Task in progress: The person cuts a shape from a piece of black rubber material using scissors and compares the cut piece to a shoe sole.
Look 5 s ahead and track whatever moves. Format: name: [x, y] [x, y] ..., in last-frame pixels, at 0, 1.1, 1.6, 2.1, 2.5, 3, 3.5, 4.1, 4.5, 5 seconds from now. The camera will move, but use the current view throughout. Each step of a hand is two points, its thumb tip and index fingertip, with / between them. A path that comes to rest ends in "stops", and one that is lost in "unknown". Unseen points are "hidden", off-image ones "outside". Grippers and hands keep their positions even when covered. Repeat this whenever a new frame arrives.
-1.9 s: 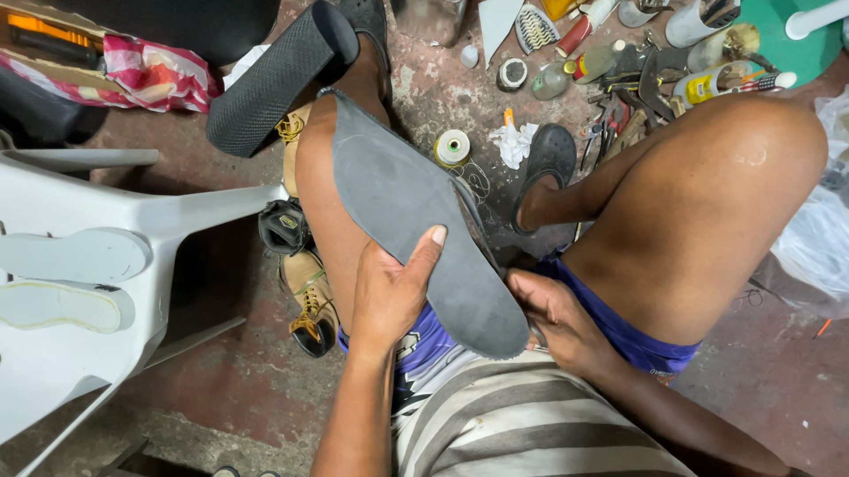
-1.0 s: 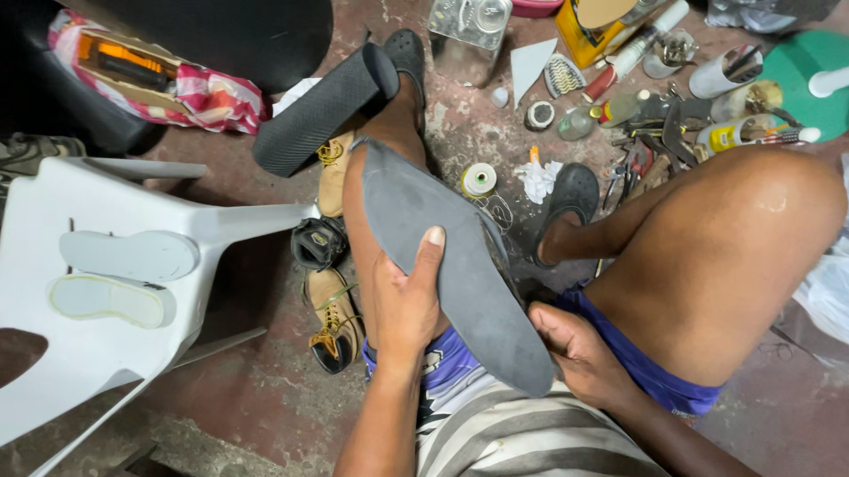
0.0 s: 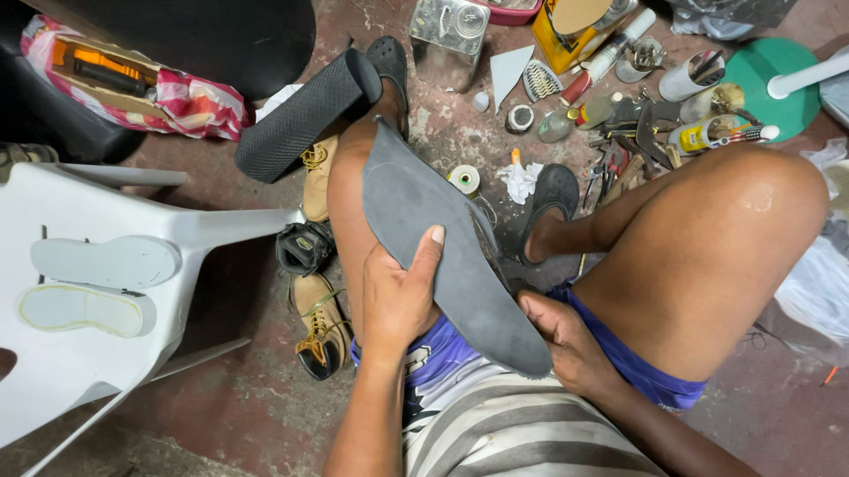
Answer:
black rubber sole-shaped piece: [444, 254] [460, 265] [460, 258] [457, 263] [450, 263] [454, 272] [448, 273] [457, 276] stops
metal scissors: [495, 258] [516, 286] [514, 281] [507, 284] [497, 280] stops
left hand: [436, 233]/[434, 227] [454, 238]/[457, 229] [455, 236]/[456, 227] [453, 236]/[458, 229] [446, 239]/[450, 227] [449, 245]/[453, 236] [435, 243]/[439, 231] [430, 229]/[433, 224] [436, 223]/[442, 224] [441, 230]/[440, 227]
right hand: [508, 339]/[509, 335] [533, 336]/[514, 335] [529, 332]/[528, 343] [515, 326]/[517, 334] [503, 327]/[516, 335] [500, 312]/[504, 320] [520, 329]/[517, 335] [516, 320]/[516, 328] [517, 321]/[516, 329] [508, 332]/[517, 332]

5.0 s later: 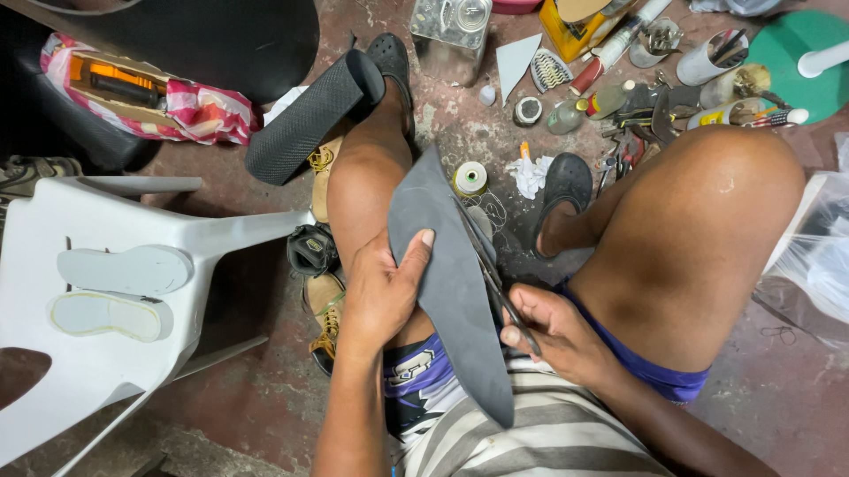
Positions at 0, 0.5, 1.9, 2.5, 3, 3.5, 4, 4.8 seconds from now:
black rubber sole-shaped piece: [450, 281] [454, 282] [456, 293] [448, 311] [446, 311] [444, 322] [439, 301] [425, 319]
left hand: [430, 233]/[431, 230] [432, 231]/[436, 228] [448, 248]/[451, 246] [443, 259]/[446, 265] [443, 255]/[449, 262] [444, 266]/[451, 265] [451, 244]/[453, 236] [457, 257]/[459, 248]

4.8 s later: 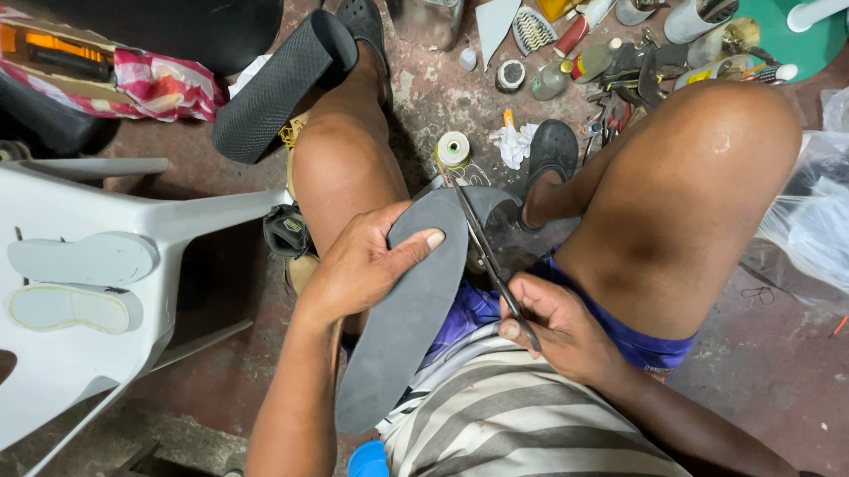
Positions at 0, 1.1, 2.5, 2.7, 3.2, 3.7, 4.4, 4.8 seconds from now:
black rubber sole-shaped piece: [407, 305] [382, 321] [373, 326] [372, 325] [375, 325] [435, 204] [429, 160] [414, 214]
metal scissors: [491, 261] [494, 263] [503, 279] [503, 280] [513, 276] hidden hidden hidden
left hand: [438, 239]/[441, 228] [443, 268]/[444, 261] [453, 286]/[458, 277] [454, 290]/[458, 284] [452, 289]/[454, 281] [435, 133]/[440, 136] [350, 68]/[394, 76] [304, 103]/[399, 156]
right hand: [497, 328]/[508, 323] [510, 334]/[523, 323] [528, 343]/[534, 331] [532, 341]/[513, 316] [552, 338]/[565, 338] [705, 240]/[704, 250] [691, 218]/[683, 226] [507, 285]/[517, 241]

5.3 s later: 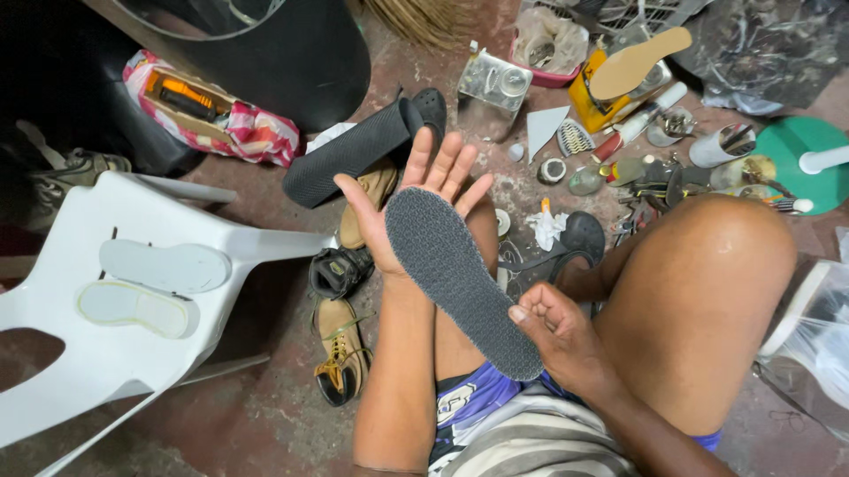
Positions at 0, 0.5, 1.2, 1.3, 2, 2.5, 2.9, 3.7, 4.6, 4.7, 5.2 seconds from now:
black rubber sole-shaped piece: [460, 282] [490, 291] [514, 278] [508, 282] [491, 276] [498, 264] [501, 263] [479, 275] [466, 189] [467, 182] [436, 256]
pale blue-gray shoe sole: [165, 266] [165, 266] [165, 266] [165, 266] [175, 264] [158, 246] stops
white shoe sole with yellowish rim: [135, 309] [135, 309] [135, 309] [135, 309] [135, 309] [135, 309] [175, 304] [209, 292] [458, 191] [460, 183] [448, 258]
left hand: [339, 183]/[432, 139] [462, 214]/[474, 191] [279, 289]/[236, 279] [265, 288]/[216, 274] [197, 290]/[186, 241] [164, 245]/[133, 228] [166, 279]/[122, 289] [186, 328]/[221, 279] [439, 246]/[464, 198] [446, 241]/[468, 195] [388, 199]/[352, 157]
right hand: [515, 312]/[521, 318] [507, 330]/[512, 303] [541, 326]/[526, 318] [537, 329]/[522, 318] [515, 320]/[505, 305] [525, 307]/[513, 300] [528, 308]/[519, 303] [502, 292]/[480, 282] [497, 262]/[525, 208] [501, 255]/[527, 203] [469, 295]/[481, 253]

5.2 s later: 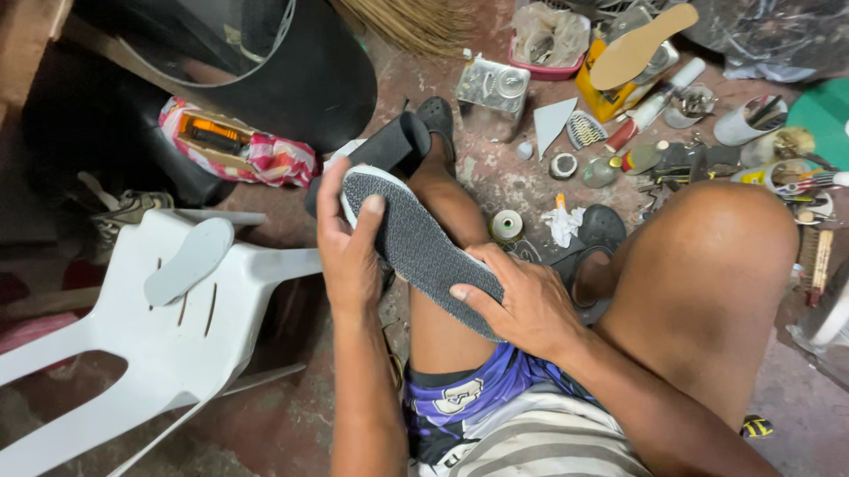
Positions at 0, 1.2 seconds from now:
black rubber sole-shaped piece: [424, 252] [393, 268]
white shoe sole with yellowish rim: [422, 246] [383, 257]
left hand: [374, 200]/[343, 165] [318, 211]/[316, 214]
right hand: [458, 287]/[469, 247] [452, 303]/[453, 263]

